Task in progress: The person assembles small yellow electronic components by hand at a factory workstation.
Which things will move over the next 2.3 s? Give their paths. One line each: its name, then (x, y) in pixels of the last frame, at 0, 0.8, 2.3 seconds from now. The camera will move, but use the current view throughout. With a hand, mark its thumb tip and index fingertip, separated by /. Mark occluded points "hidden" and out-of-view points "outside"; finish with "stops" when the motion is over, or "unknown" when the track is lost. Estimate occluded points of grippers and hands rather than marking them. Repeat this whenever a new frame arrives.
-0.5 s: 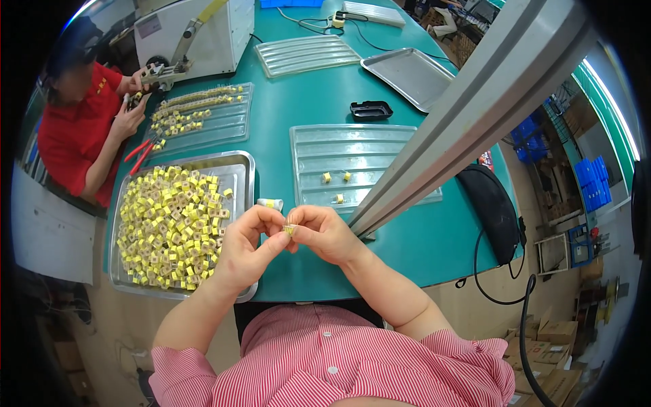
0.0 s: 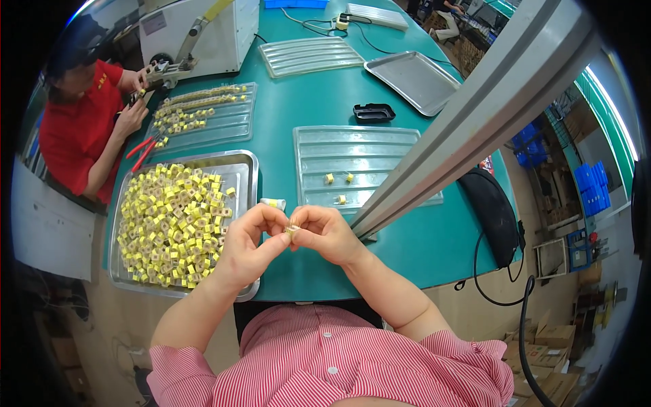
small yellow-taped ring component: (292, 231) (297, 224) (189, 132)
left hand: (289, 236)/(286, 226) (294, 239)/(287, 224) (187, 133)/(182, 133)
right hand: (292, 235)/(290, 231) (301, 219)/(294, 223) (287, 217)/(277, 218)

